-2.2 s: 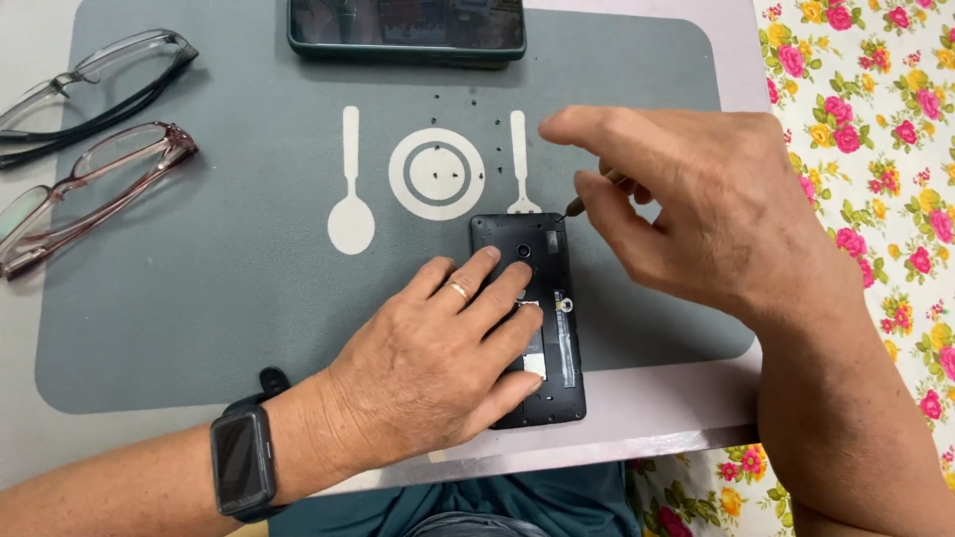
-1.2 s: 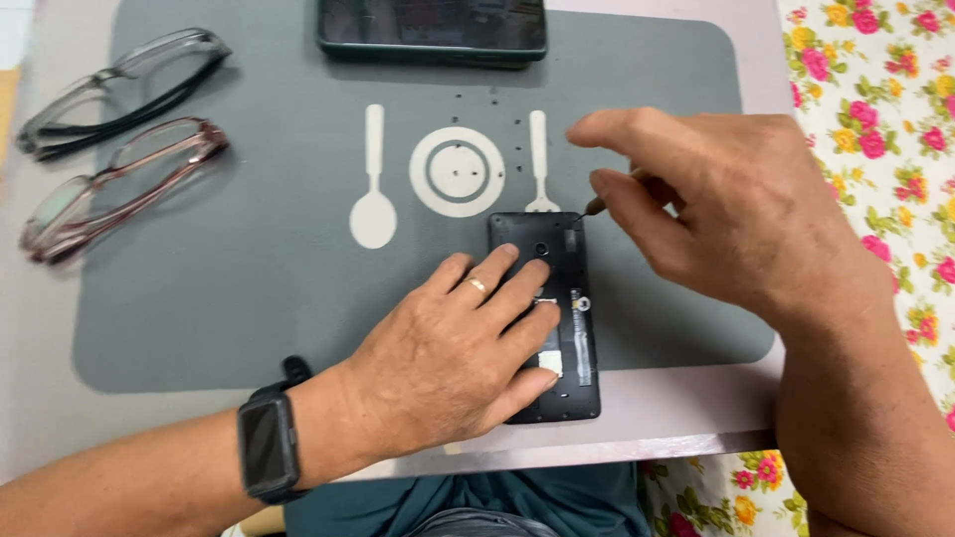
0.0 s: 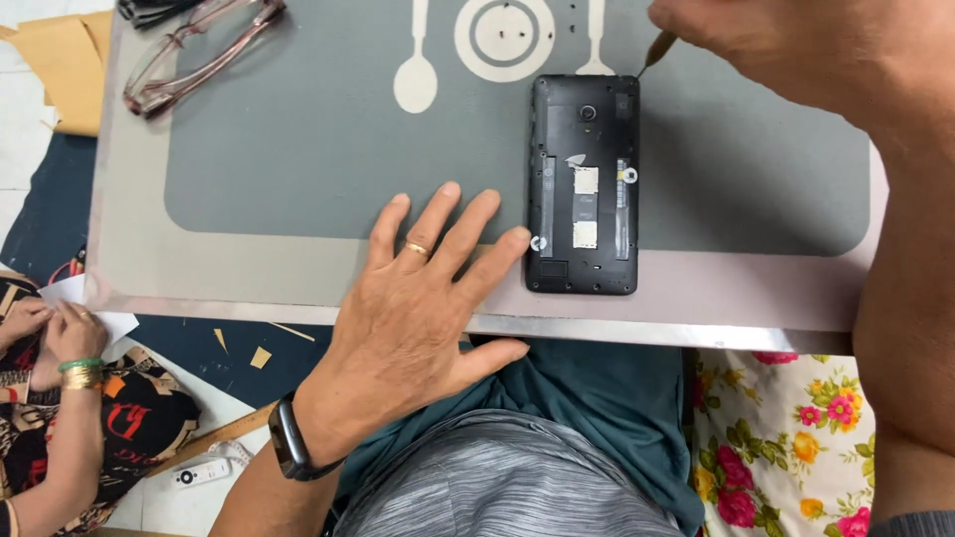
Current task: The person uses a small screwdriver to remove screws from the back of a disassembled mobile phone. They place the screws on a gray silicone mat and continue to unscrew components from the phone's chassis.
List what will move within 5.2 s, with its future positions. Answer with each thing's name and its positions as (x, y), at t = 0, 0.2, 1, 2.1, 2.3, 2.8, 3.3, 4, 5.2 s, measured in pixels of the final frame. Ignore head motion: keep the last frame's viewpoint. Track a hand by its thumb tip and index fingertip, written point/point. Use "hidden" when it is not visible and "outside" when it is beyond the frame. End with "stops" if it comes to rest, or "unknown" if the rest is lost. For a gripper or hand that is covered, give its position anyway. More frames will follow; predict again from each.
small gold screwdriver: outside outside outside outside (703, 147) (653, 267) (651, 269) (648, 280) (538, 298)

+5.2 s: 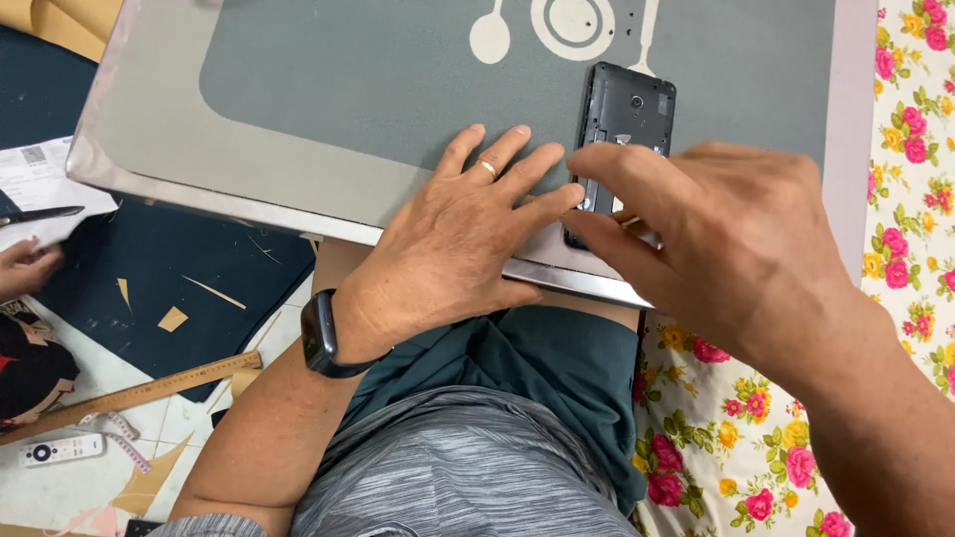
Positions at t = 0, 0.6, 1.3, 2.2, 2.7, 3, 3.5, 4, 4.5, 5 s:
small gold screwdriver: (630, 221) (629, 214) (644, 211) (644, 213) (645, 208) (646, 210) (647, 208) (640, 204) (637, 214) (644, 211)
left hand: (537, 295)/(577, 189) (534, 293)/(581, 192) (531, 289)/(586, 206) stops
right hand: (567, 204)/(584, 174) (607, 208)/(567, 167) (597, 194)/(605, 160) (596, 195)/(609, 168) (601, 186)/(619, 158) (596, 176)/(613, 165) (605, 185)/(612, 160) (627, 190)/(589, 144) (625, 214)/(581, 155) (630, 198)/(604, 158)

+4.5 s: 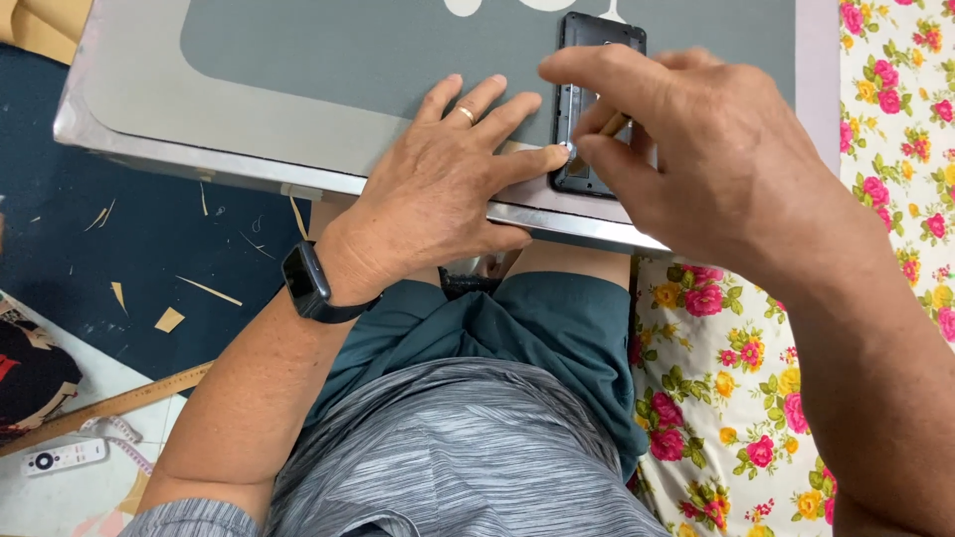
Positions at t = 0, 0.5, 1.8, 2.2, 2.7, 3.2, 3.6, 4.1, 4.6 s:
right hand: (599, 133)/(551, 73) (602, 119)/(574, 78) (596, 105)/(570, 114) (594, 99)/(568, 99) (598, 129)/(559, 69) (611, 122)/(547, 49) (614, 128)/(547, 81) (578, 114)/(568, 91) (595, 118)/(575, 115)

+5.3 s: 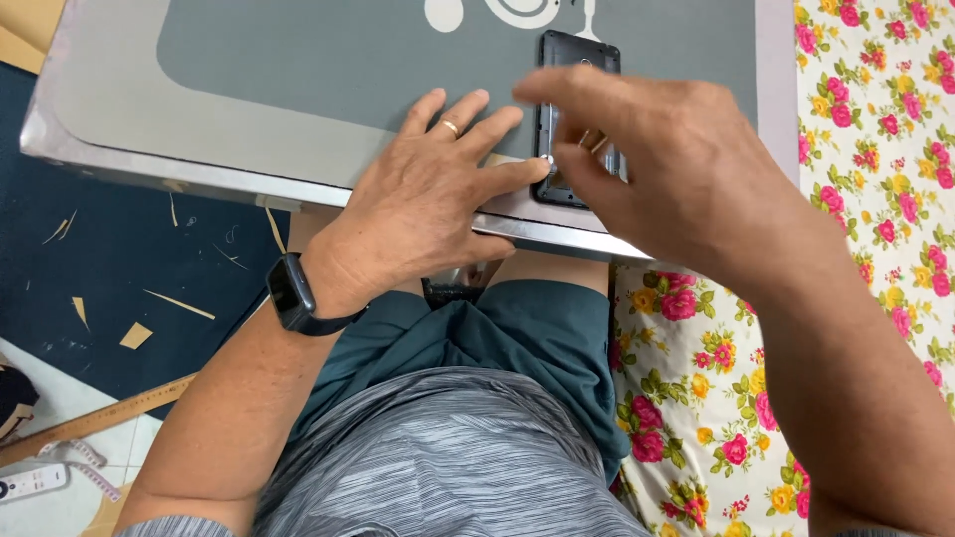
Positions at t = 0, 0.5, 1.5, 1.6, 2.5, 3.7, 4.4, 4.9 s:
right hand: (574, 141)/(521, 97) (589, 138)/(528, 87) (575, 158)/(532, 113) (566, 152)/(538, 108) (567, 107)/(557, 114) (587, 148)/(559, 103) (599, 129)/(559, 95) (565, 121)/(563, 131)

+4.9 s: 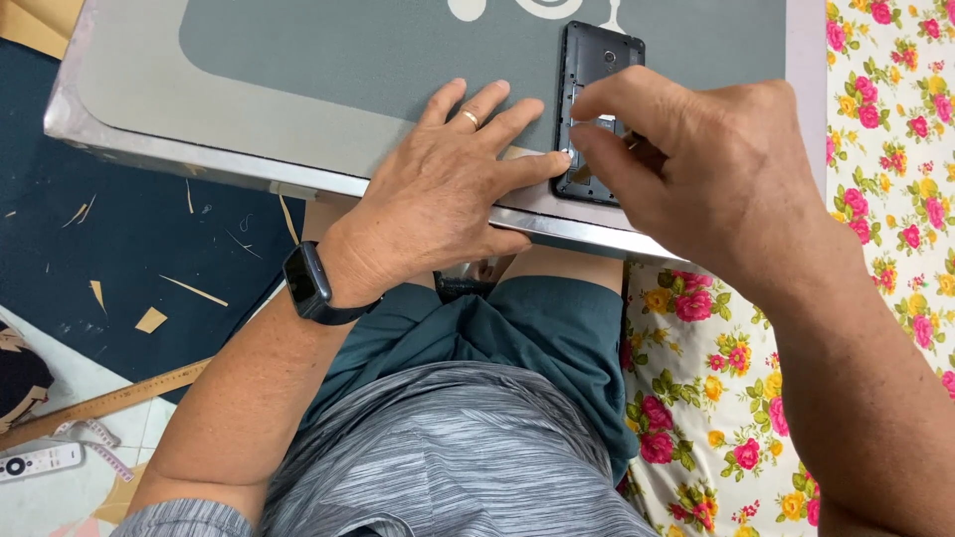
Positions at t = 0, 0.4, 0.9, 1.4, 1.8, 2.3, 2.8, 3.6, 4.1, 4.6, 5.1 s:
right hand: (589, 114)/(587, 125) (594, 118)/(582, 110) (580, 134)/(577, 112) (584, 149)/(571, 103) (615, 159)/(550, 116) (588, 133)/(580, 81) (596, 113)/(585, 111) (606, 130)/(569, 84) (604, 123)/(577, 87) (594, 118)/(585, 106) (635, 139)/(584, 87)

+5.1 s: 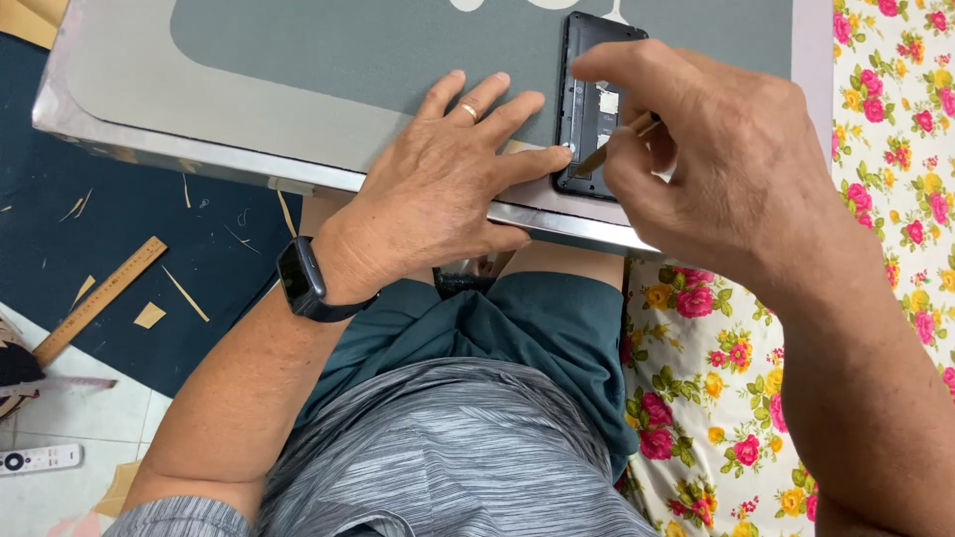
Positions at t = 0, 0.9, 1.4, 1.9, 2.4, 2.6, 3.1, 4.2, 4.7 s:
right hand: (636, 134)/(584, 80) (626, 113)/(592, 92) (598, 103)/(590, 82) (602, 118)/(583, 83) (645, 101)/(587, 85) (638, 115)/(586, 67) (634, 117)/(580, 73) (604, 109)/(578, 95) (619, 125)/(571, 93)

